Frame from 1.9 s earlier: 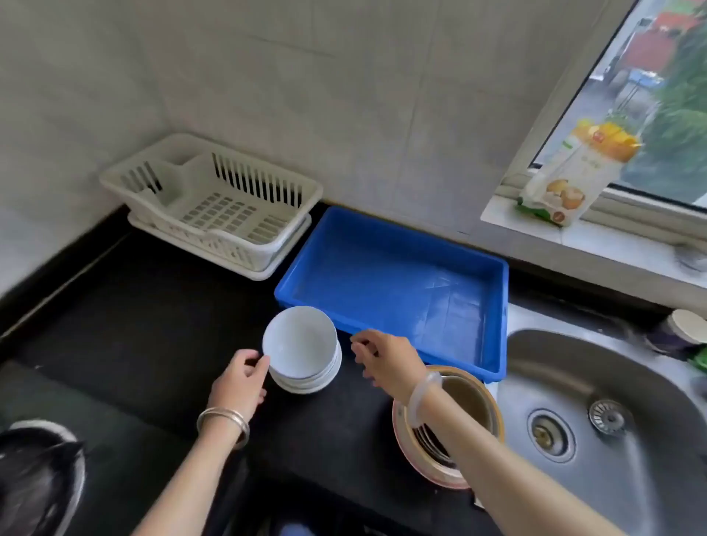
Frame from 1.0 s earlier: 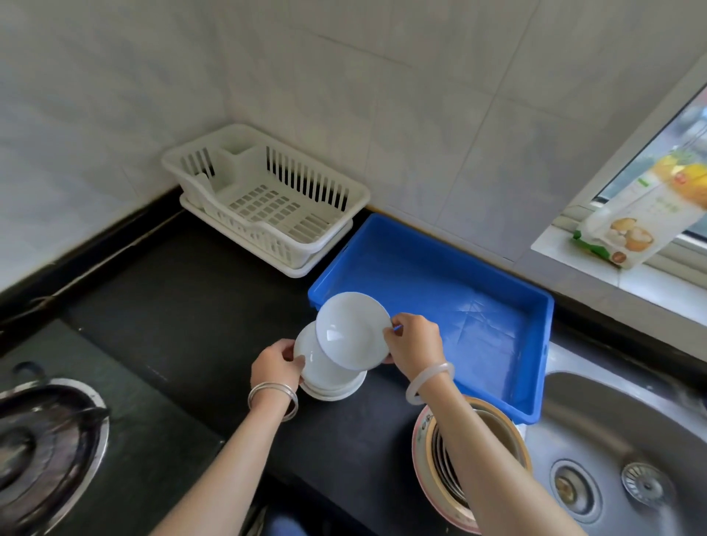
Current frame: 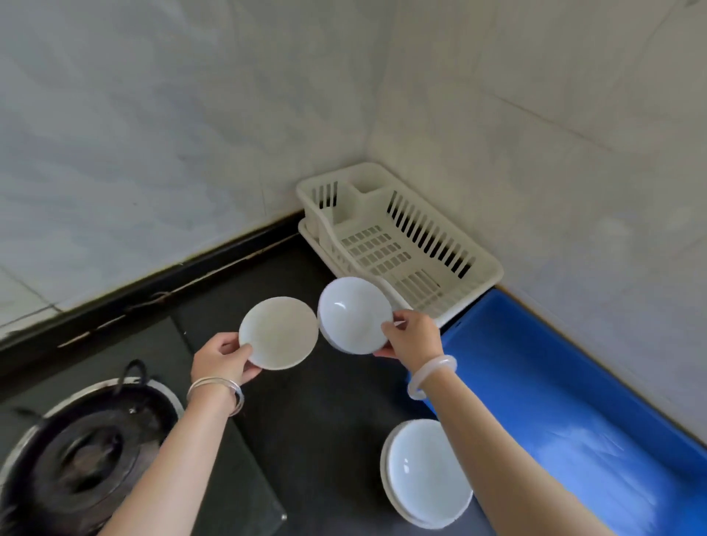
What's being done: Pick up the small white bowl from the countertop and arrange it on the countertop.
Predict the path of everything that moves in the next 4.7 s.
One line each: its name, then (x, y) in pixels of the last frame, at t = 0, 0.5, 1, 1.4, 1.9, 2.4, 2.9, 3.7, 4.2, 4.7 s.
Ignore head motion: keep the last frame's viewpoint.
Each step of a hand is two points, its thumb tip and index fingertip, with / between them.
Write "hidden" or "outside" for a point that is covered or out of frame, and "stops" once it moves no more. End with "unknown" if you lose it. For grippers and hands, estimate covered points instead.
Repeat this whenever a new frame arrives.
small white bowl: (355, 315) (293, 271) (287, 265) (285, 262) (278, 249) stops
small white bowl: (278, 333) (229, 289) (228, 280) (228, 278) (226, 269) stops
small white bowl: (430, 472) (430, 472) (430, 472) (430, 472) (430, 472) (430, 472) (430, 472) (429, 466) (462, 454) (434, 375)
small white bowl: hidden hidden hidden hidden hidden hidden hidden hidden (419, 478) (378, 392)
left hand: (251, 351)/(248, 338) (212, 309)/(205, 301) (213, 301)/(206, 292) (217, 298)/(212, 299) (218, 289)/(212, 292) (220, 292)/(214, 288) (316, 364)/(319, 356) (384, 455)/(388, 443) (386, 457)/(392, 450) (343, 385)/(349, 376)
right hand: (386, 326)/(381, 319) (315, 280)/(317, 276) (307, 272)/(310, 267) (301, 273)/(305, 269) (294, 260)/(297, 258) (292, 254)/(298, 256) (357, 317)/(347, 319) (475, 447)/(476, 449) (511, 448)/(508, 452) (476, 365)/(472, 370)

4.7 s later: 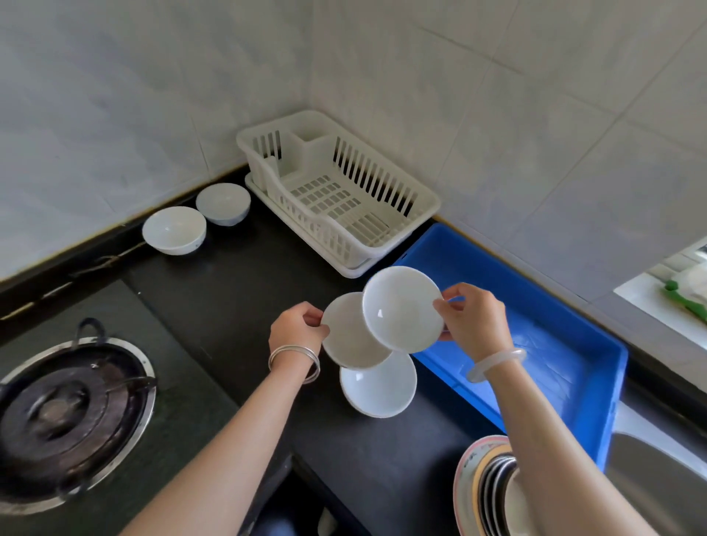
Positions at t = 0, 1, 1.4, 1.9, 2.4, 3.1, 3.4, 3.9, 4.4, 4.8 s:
small white bowl: (403, 309) (286, 248) (282, 249) stops
small white bowl: (353, 330) (230, 278) (233, 279) (234, 279) (235, 277) stops
small white bowl: (378, 384) (378, 384) (378, 384) (378, 384) (378, 384) (378, 384) (397, 400) (403, 399) (421, 370) (369, 312)
white bowl with dark motif: hidden hidden hidden hidden hidden hidden hidden (371, 405) (386, 400) (305, 342)
left hand: (322, 328)/(327, 319) (205, 286)/(201, 278) (206, 291)/(202, 282) (215, 294)/(208, 287) (217, 293)/(209, 289) (311, 357)/(315, 347) (364, 396)/(361, 380) (367, 406)/(364, 388) (361, 397)/(358, 381) (277, 358)/(274, 346)
right hand: (440, 298)/(436, 302) (315, 257)/(315, 250) (311, 258)/(310, 252) (303, 257)/(307, 252) (302, 252)/(304, 250) (392, 335)/(380, 337) (432, 392)/(432, 389) (446, 390)/(445, 390) (458, 371)/(455, 366) (403, 319)/(398, 312)

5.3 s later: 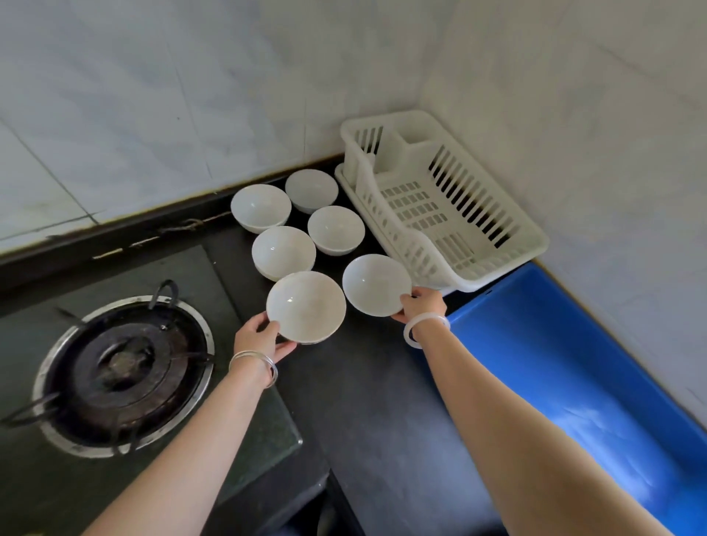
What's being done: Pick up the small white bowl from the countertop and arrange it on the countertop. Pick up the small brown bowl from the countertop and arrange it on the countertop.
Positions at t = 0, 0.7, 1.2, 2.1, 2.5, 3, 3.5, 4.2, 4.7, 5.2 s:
small brown bowl: outside outside outside outside outside outside outside (522, 438) (403, 343) (387, 335)
small brown bowl: hidden hidden hidden hidden hidden outside outside (436, 426) (344, 380) (332, 372)
left hand: (278, 325)/(277, 313) (281, 325)/(276, 320) (281, 325)/(280, 320) outside outside outside outside (400, 406)/(403, 412) (314, 376)/(314, 377) (303, 369)/(303, 369)
right hand: (405, 300)/(400, 295) (389, 293)/(389, 288) (388, 291)/(385, 290) outside outside outside outside (555, 450)/(552, 447) (435, 356)/(430, 346) (410, 349)/(412, 340)

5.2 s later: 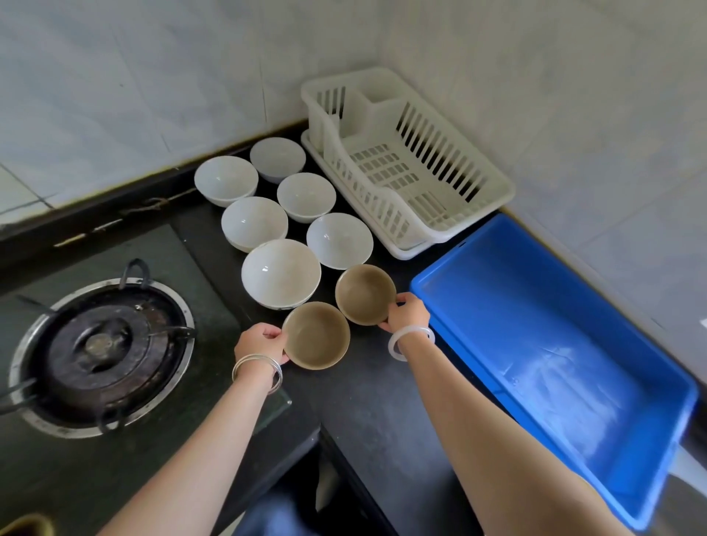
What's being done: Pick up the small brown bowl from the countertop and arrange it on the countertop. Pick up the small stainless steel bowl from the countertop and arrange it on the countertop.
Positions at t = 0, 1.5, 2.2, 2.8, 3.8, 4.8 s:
small stainless steel bowl: outside outside outside outside outside (488, 395)
small stainless steel bowl: hidden hidden hidden outside (571, 535) (405, 422)
left hand: (285, 335)/(285, 334) (503, 460)/(506, 451) (530, 490)/(535, 473) (528, 495)/(542, 479) (541, 483)/(541, 490) (369, 411)/(372, 416)
right hand: (389, 306)/(390, 297) (596, 495)/(585, 491) outside outside outside (521, 411)/(519, 405)

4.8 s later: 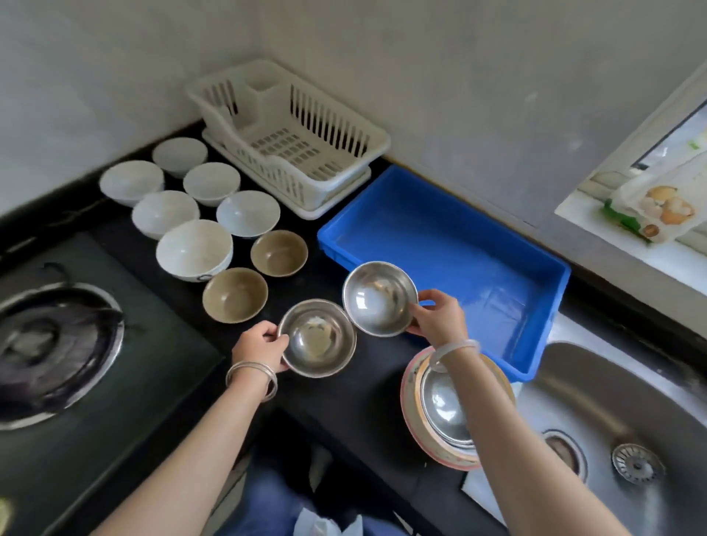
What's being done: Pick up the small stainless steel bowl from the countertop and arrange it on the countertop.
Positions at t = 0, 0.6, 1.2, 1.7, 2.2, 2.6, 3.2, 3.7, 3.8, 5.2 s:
small stainless steel bowl: (380, 298) (322, 290) stops
small stainless steel bowl: (316, 338) (279, 338) stops
small stainless steel bowl: (453, 403) (453, 403) (453, 403) (453, 403) (453, 403) (470, 403) (492, 403) (517, 406) (521, 407) (379, 322)
stainless steel bowl: hidden hidden hidden hidden hidden hidden (448, 408) (459, 403) (462, 402) (347, 387)
left hand: (286, 338)/(285, 339) (248, 342)/(249, 342) (246, 337)/(249, 333) (285, 316)/(289, 307) (434, 376)/(431, 354) (431, 381)/(431, 362) (435, 384)/(432, 361) (438, 369)/(438, 357) (443, 367)/(442, 361) (315, 366)/(315, 365)
right hand: (412, 307)/(410, 303) (348, 298)/(350, 291) (347, 292)/(351, 291) (409, 302)/(401, 304) (473, 410)/(511, 397) (502, 421)/(506, 405) (525, 419)/(520, 420) (549, 425)/(543, 428) (553, 426)/(545, 427) (414, 324)/(407, 321)

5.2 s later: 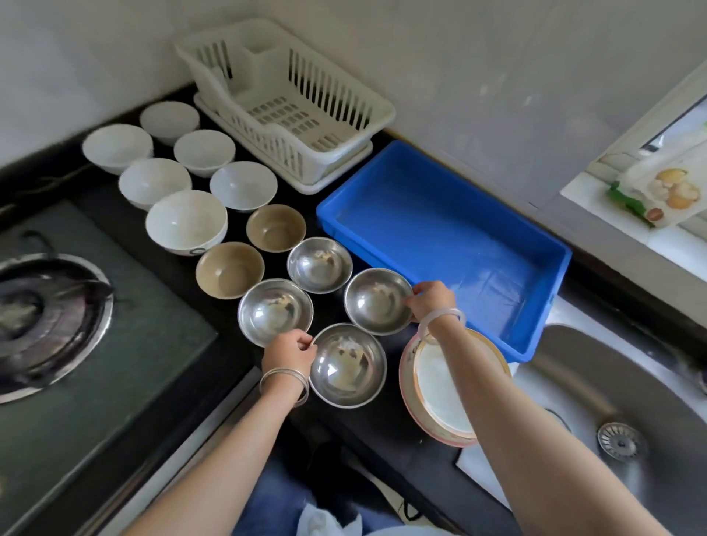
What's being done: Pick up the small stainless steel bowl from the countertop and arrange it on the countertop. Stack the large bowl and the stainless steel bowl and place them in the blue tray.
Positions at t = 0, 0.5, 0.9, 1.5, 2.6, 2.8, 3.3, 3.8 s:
large orange-rimmed bowl: (461, 384) (461, 384) (461, 384) (461, 384) (443, 371) (446, 370) (546, 451) (528, 484)
left hand: (313, 344)/(313, 343) (309, 347)/(308, 349) (301, 345)/(297, 353) (334, 321)/(337, 317) (416, 321)/(418, 329) (422, 320)/(426, 324) (517, 387)/(519, 386) (508, 424)/(507, 422)
right hand: (414, 303)/(407, 301) (411, 305)/(404, 310) (412, 306)/(405, 311) (468, 313)/(463, 306) (486, 397)/(472, 399) (493, 400)/(474, 405) (608, 507)/(587, 497) outside/(561, 533)

